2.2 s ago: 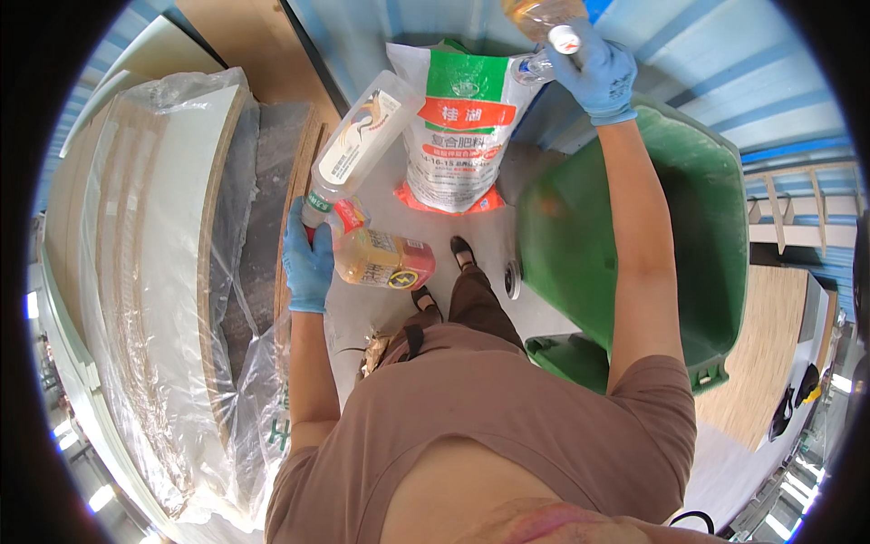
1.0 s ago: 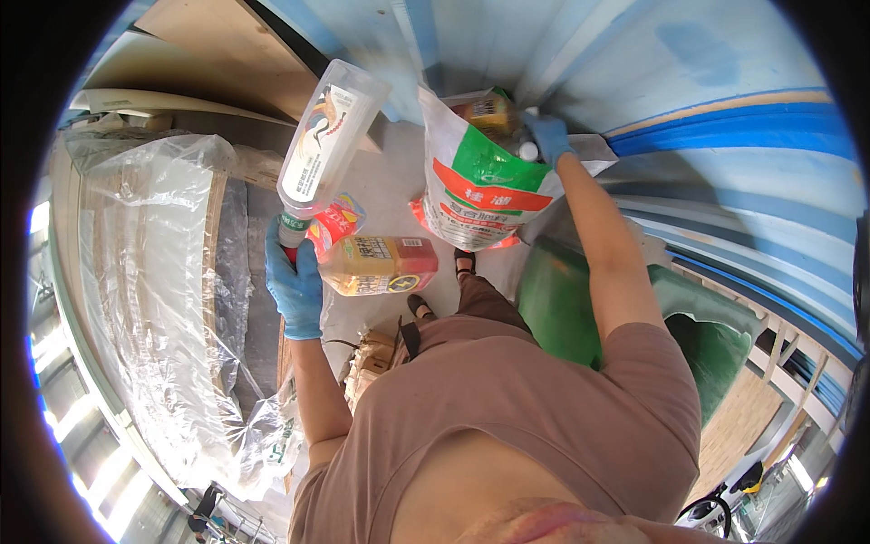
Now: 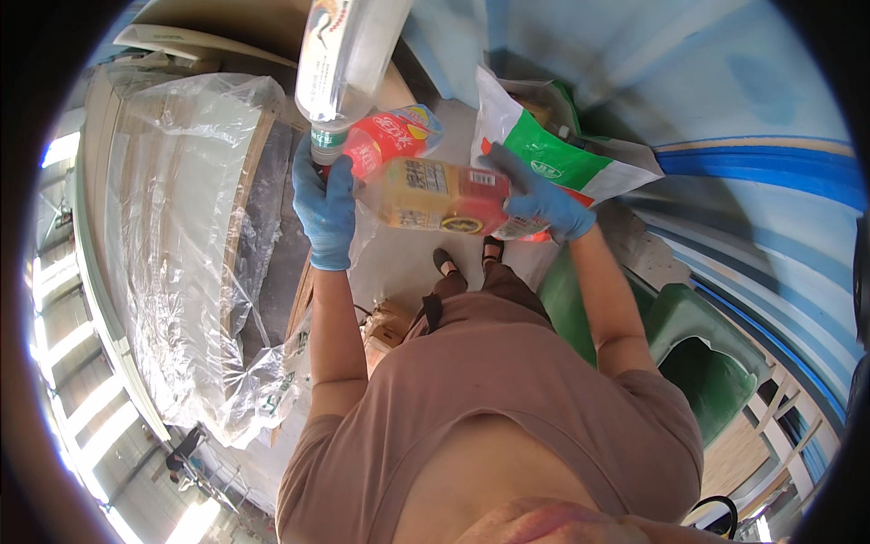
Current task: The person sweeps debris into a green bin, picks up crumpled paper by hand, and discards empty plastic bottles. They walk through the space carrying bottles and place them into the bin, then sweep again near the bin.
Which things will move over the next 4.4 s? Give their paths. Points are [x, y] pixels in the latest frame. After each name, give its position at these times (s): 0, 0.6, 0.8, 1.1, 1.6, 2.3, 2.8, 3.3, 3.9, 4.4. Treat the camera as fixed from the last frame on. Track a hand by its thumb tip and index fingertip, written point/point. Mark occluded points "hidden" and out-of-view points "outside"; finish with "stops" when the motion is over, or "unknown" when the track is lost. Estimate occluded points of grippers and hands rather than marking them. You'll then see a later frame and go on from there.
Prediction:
clear plastic bottle with green neck band: [345, 57] [302, 39] [338, 43] [375, 44] [418, 48] [495, 96] [513, 121] [574, 128] [669, 226] [709, 407]
plastic bottle with red label: [387, 139] [376, 111] [393, 122] [435, 141] [518, 102] hidden hidden hidden hidden hidden
plastic bottle with yellow and pink label: [435, 196] [574, 114] hidden hidden hidden hidden hidden hidden hidden hidden
white bottle cap: hidden hidden hidden hidden hidden [409, 150] [419, 140] [489, 104] [606, 112] [750, 314]
left hand: [344, 161]/[321, 137] [320, 132]/[303, 116] [338, 137]/[321, 118] [366, 143]/[358, 123] [378, 145]/[370, 121] [414, 165]/[410, 134] [425, 150]/[427, 124] [495, 107]/[496, 79] [620, 103]/[611, 123] [772, 325]/[744, 309]
right hand: [499, 198]/[493, 149] [592, 149]/[597, 121] [568, 154]/[573, 141] [488, 155]/[494, 94] [529, 132]/[539, 76] [564, 77]/[541, 75] [584, 103]/[556, 110] [646, 139]/[616, 130] [691, 298]/[708, 262] [707, 477]/[726, 435]

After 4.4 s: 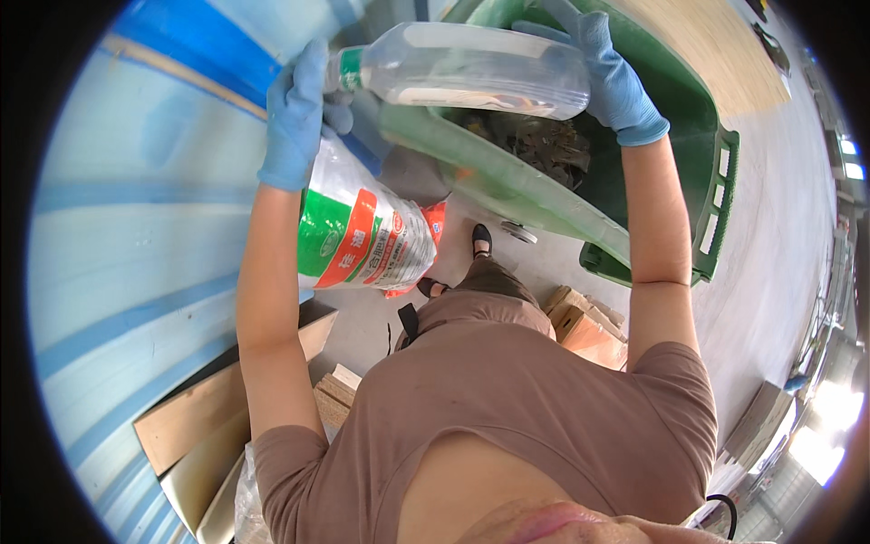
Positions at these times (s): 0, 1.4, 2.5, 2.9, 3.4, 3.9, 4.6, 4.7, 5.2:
clear plastic bottle with green neck band: [469, 68] [621, 82] [456, 97] [509, 130] [673, 238] [755, 345] [742, 422] [741, 423] [757, 387]
white bottle cap: [328, 72] [441, 7] [341, 101] [394, 91] [687, 139] [784, 275] [784, 414] [781, 403] [784, 365]
left hand: [316, 46]/[337, 72] [440, 5]/[436, 13] [336, 98]/[345, 77] [392, 93]/[404, 66] [689, 135]/[704, 122] [792, 276]/[792, 269] [788, 411]/[787, 417] [787, 401]/[786, 404] [788, 363]/[787, 370]
right hand: [583, 31]/[541, 11] [635, 97]/[618, 59] [533, 123]/[554, 53] [587, 180]/[600, 137] [683, 295]/[641, 257] [718, 375]/[749, 384] [710, 443]/[717, 403] [714, 444]/[711, 425] [739, 403]/[734, 387]

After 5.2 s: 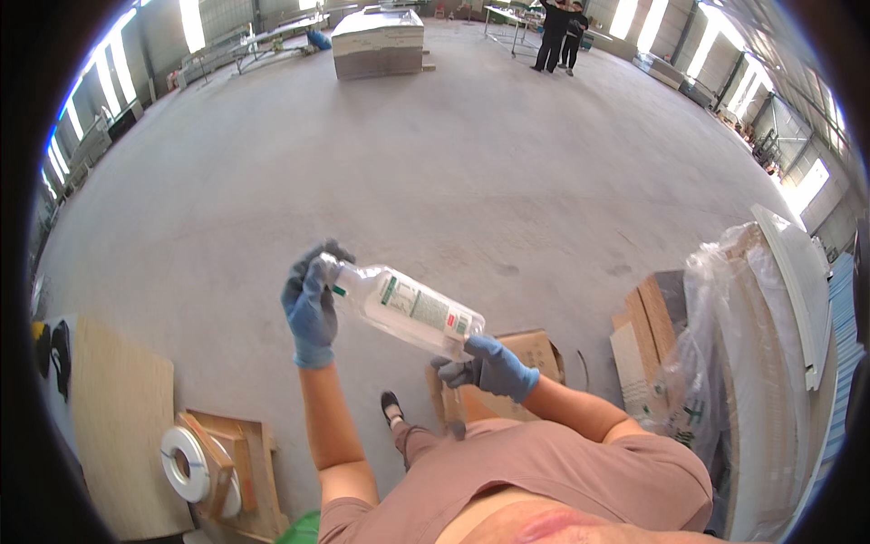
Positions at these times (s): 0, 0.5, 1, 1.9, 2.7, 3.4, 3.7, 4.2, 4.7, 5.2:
clear plastic bottle with green neck band: [411, 309] [249, 282] [283, 184] [338, 85] [335, 58] [321, 50] [317, 51] [312, 51] [313, 43] [307, 39]
white bottle cap: [328, 268] [203, 277] [261, 146] [342, 68] [343, 46] [324, 42] [318, 45] [312, 47] [313, 38] [306, 35]
left hand: [317, 265]/[326, 245] [215, 280]/[223, 264] [281, 197]/[290, 185] [339, 90]/[339, 93] [335, 62]/[334, 65] [322, 51]/[320, 54] [318, 53]/[316, 55] [313, 52]/[311, 55] [315, 44]/[314, 46] [309, 39]/[307, 42]
right hand: [465, 334]/[439, 337] [301, 271]/[290, 302] [320, 186]/[295, 227] [335, 82]/[341, 85] [341, 43]/[340, 49] [374, 107]/[381, 113] [363, 82]/[370, 86] [353, 76]/[356, 79] [356, 76]/[358, 79] [337, 55]/[339, 57]

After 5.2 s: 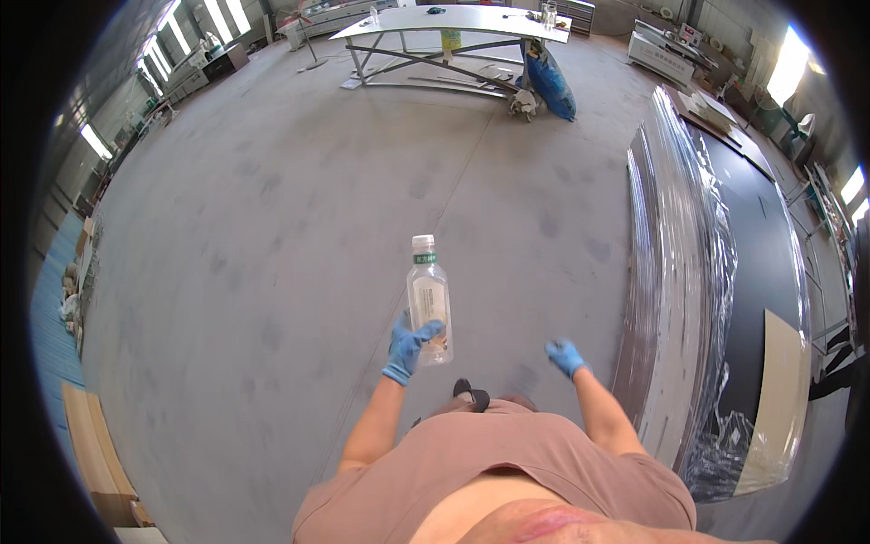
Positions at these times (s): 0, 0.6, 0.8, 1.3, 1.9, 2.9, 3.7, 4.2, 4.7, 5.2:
clear plastic bottle with green neck band: [430, 305] [471, 96] [465, 77] [493, 35] [504, 29] [539, 19] [542, 15] [542, 15] [542, 15] hidden
white bottle cap: [423, 242] [465, 80] [457, 67] [510, 40] [518, 27] [546, 18] hidden hidden hidden hidden
left hand: [439, 326]/[430, 309] [474, 119]/[469, 119] [468, 98]/[463, 97] [494, 49]/[497, 51] [462, 56]/[453, 61] [453, 54]/[451, 56] [456, 52]/[452, 57] [444, 66]/[445, 69] [406, 64]/[404, 69] [376, 78]/[380, 82]
right hand: [548, 345]/[552, 351] [557, 254]/[562, 267] [510, 126]/[515, 130] [492, 54]/[495, 57] [504, 37]/[507, 39] [534, 25]/[547, 26] [539, 35]/[550, 37] [480, 31]/[481, 27] [449, 36]/[449, 35] [373, 37]/[371, 37]

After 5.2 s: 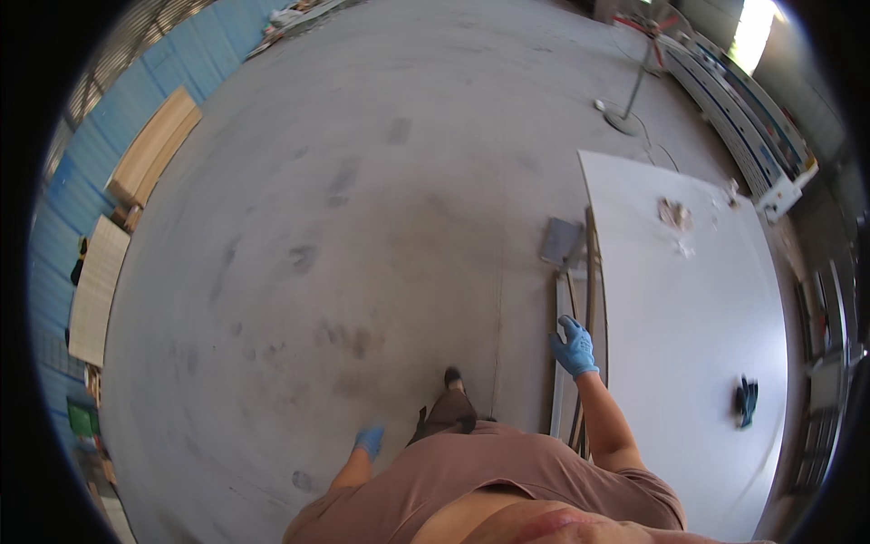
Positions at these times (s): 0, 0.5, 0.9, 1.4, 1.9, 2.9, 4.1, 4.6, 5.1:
left hand: [383, 426]/[383, 433] [387, 247]/[385, 256] [399, 169]/[398, 176] [378, 129]/[380, 136] [403, 62]/[401, 66] [418, 23]/[418, 24] [438, 6]/[436, 8] [439, 2]/[438, 4] outside
right hand: [555, 335]/[562, 322] [539, 302]/[547, 312] [521, 196]/[526, 199] [467, 90]/[475, 95] [476, 83]/[481, 89] [466, 38]/[468, 41] [473, 5]/[476, 8] [473, 2]/[475, 4] outside/[477, 0]

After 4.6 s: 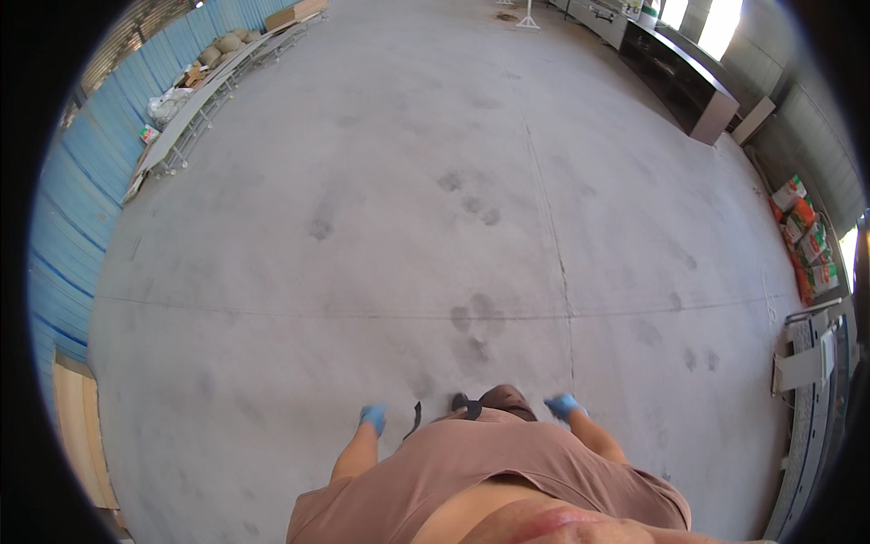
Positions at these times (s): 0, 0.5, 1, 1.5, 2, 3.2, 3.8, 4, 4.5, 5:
left hand: [382, 404]/[382, 408] [413, 211]/[409, 223] [388, 153]/[387, 162] [416, 76]/[414, 80] [404, 64]/[404, 69] [417, 23]/[417, 25] [424, 10]/[423, 12] [422, 11]/[421, 13] [429, 0]/[429, 2] [427, 2]/[426, 2]
right hand: [544, 401]/[550, 413] [539, 258]/[543, 271] [492, 127]/[496, 131] [491, 100]/[495, 106] [467, 40]/[471, 45] [460, 17]/[462, 20] [457, 3]/[459, 6] outside/[456, 2] [460, 6]/[461, 7] outside

